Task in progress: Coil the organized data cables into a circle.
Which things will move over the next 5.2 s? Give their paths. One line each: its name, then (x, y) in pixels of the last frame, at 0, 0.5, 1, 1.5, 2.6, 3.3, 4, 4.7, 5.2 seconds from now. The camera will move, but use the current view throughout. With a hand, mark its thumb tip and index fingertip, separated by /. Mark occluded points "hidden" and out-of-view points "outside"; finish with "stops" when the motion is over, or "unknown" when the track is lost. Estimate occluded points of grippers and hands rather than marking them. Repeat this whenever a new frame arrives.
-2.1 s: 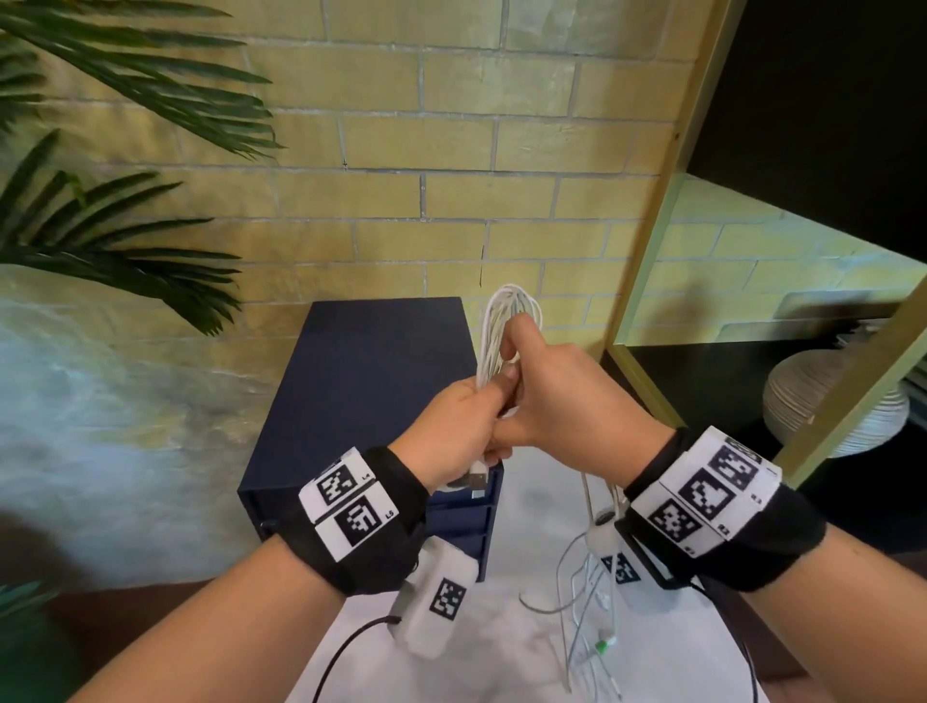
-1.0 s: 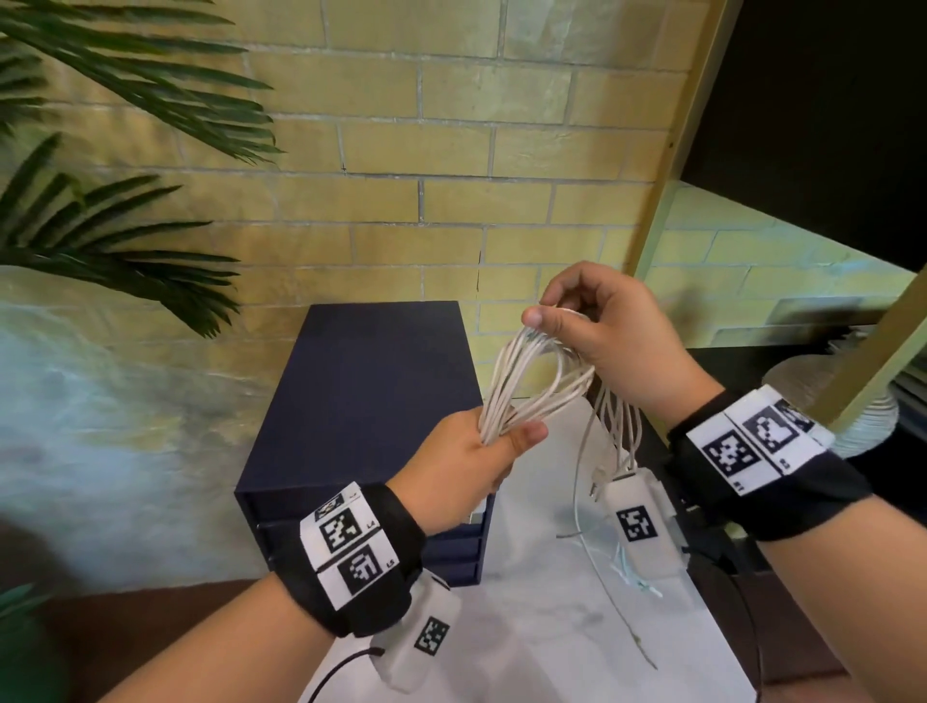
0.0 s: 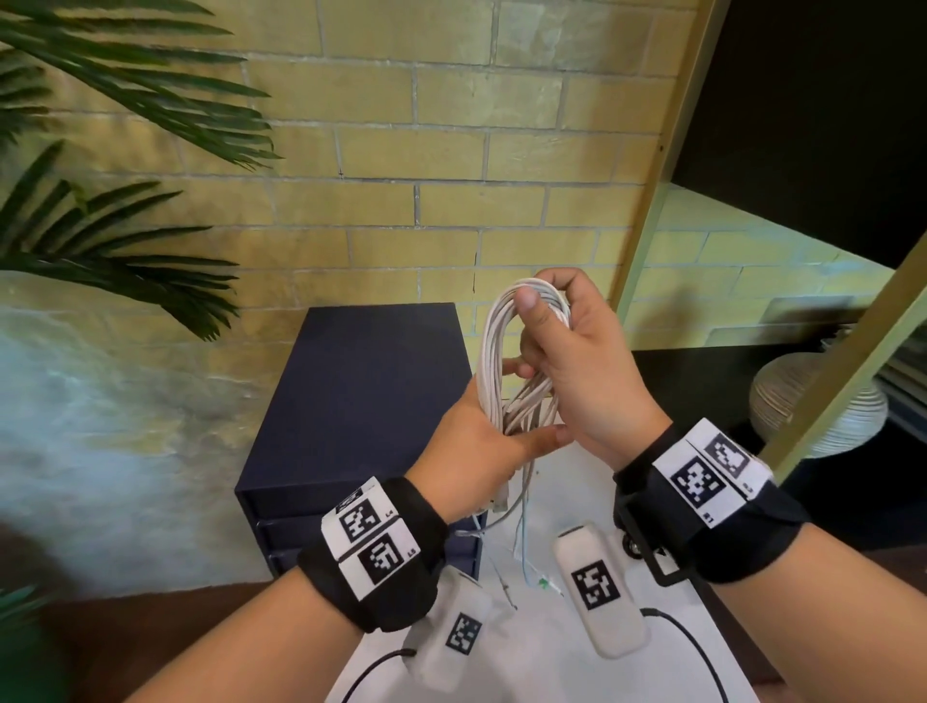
bundle of white data cables: (513, 380) (522, 405) (518, 396) (513, 389) (410, 335) (375, 321) (461, 381) (483, 401) (484, 421)
left hand: (565, 433)/(537, 392) (553, 434)/(546, 462) (572, 425)/(538, 444) (567, 421)/(521, 413) (441, 322)/(458, 340) (408, 300)/(413, 331) (487, 385)/(504, 395) (526, 453)/(508, 451) (524, 437)/(516, 447)
right hand: (519, 291)/(527, 293) (520, 272)/(499, 325) (547, 261)/(527, 299) (544, 236)/(531, 270) (507, 429)/(488, 414) (521, 469)/(492, 395) (474, 439)/(476, 408) (480, 431)/(514, 400) (509, 402)/(497, 384)

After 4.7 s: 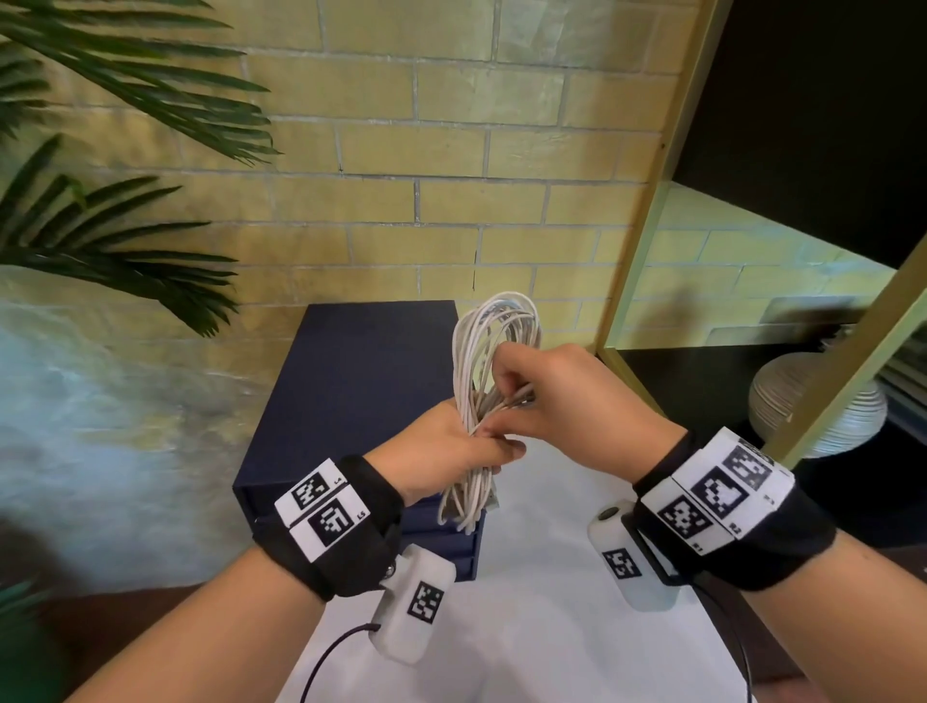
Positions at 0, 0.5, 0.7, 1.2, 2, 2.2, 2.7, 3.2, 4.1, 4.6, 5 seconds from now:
bundle of white data cables: (482, 399) (482, 419) (485, 418) (486, 425) (487, 412) (493, 416) (489, 422) (504, 462) (509, 350) (472, 418) (476, 419)
left hand: (524, 451)/(507, 449) (523, 435)/(515, 445) (525, 411)/(510, 445) (520, 412)/(507, 454) (513, 396)/(508, 437) (520, 408)/(516, 445) (514, 418)/(502, 451) (567, 469)/(543, 482) (489, 391)/(490, 382) (450, 345)/(452, 327) (423, 354)/(427, 315)
right hand: (479, 429)/(513, 398) (508, 400)/(497, 381) (505, 394)/(504, 362) (521, 371)/(527, 372) (533, 361)/(522, 354) (529, 366)/(534, 353) (539, 382)/(545, 316) (522, 399)/(503, 400) (516, 384)/(519, 384) (476, 470)/(480, 461) (471, 469)/(480, 472)

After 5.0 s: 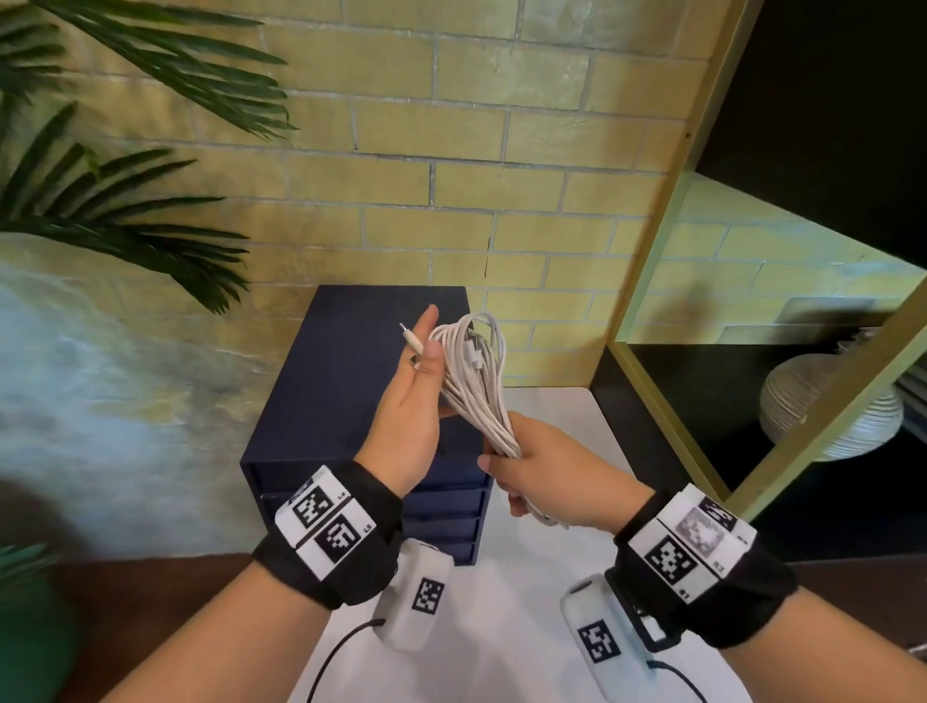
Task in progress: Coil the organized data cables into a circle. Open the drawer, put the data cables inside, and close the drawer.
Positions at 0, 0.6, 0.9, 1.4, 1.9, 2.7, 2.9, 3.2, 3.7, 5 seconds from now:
bundle of white data cables: (485, 406) (473, 417) (476, 415) (471, 405) (461, 416) (461, 413) (468, 402) (471, 376) (425, 413) (227, 508)
navy blue drawer: (377, 506) (377, 506) (377, 506) (377, 506) (377, 506) (377, 506) (377, 506) (377, 506) (377, 506) (370, 544)
left hand: (435, 338)/(440, 299) (428, 327)/(465, 321) (447, 345)/(442, 299) (423, 317)/(454, 316) (413, 322)/(471, 348) (422, 318)/(473, 339) (403, 308)/(479, 330) (500, 391)/(518, 392) (444, 410)/(465, 417) (246, 491)/(243, 518)
right hand: (477, 455)/(487, 459) (478, 469)/(486, 471) (485, 462)/(491, 460) (473, 453)/(477, 452) (473, 464)/(477, 465) (466, 462)/(468, 457) (474, 451)/(478, 451) (480, 434)/(463, 421) (439, 509)/(440, 469) (376, 613)/(353, 552)

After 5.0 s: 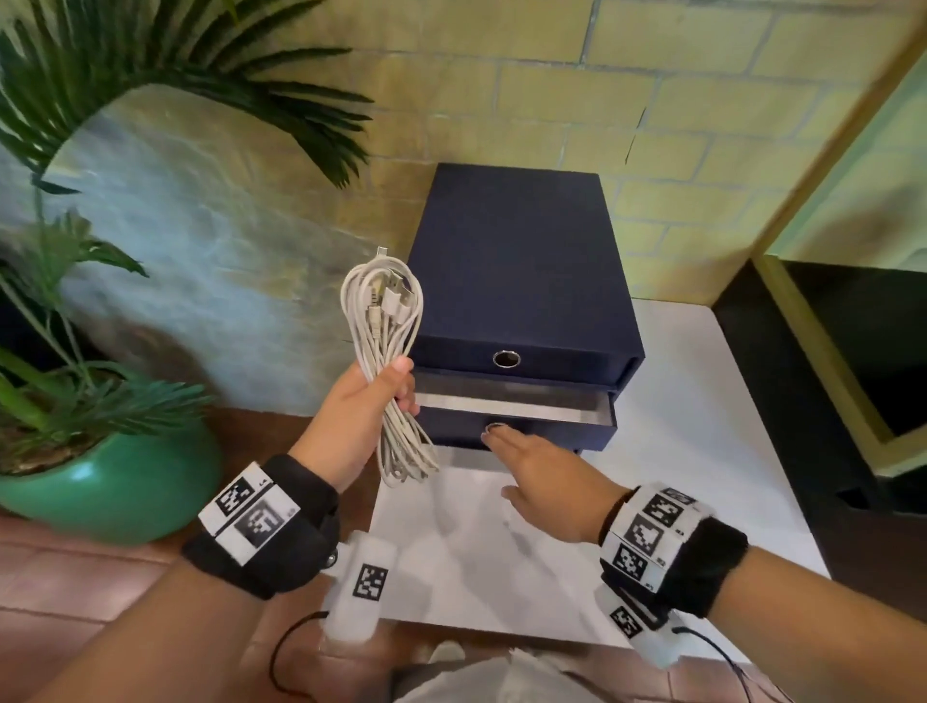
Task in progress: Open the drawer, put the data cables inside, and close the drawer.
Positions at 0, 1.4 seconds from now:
bundle of white data cables: (388, 370) (475, 441)
navy blue drawer: (500, 425) (502, 493)
left hand: (405, 356)/(401, 381) (531, 429)/(511, 440)
right hand: (503, 485)/(481, 430) (560, 379)/(516, 361)

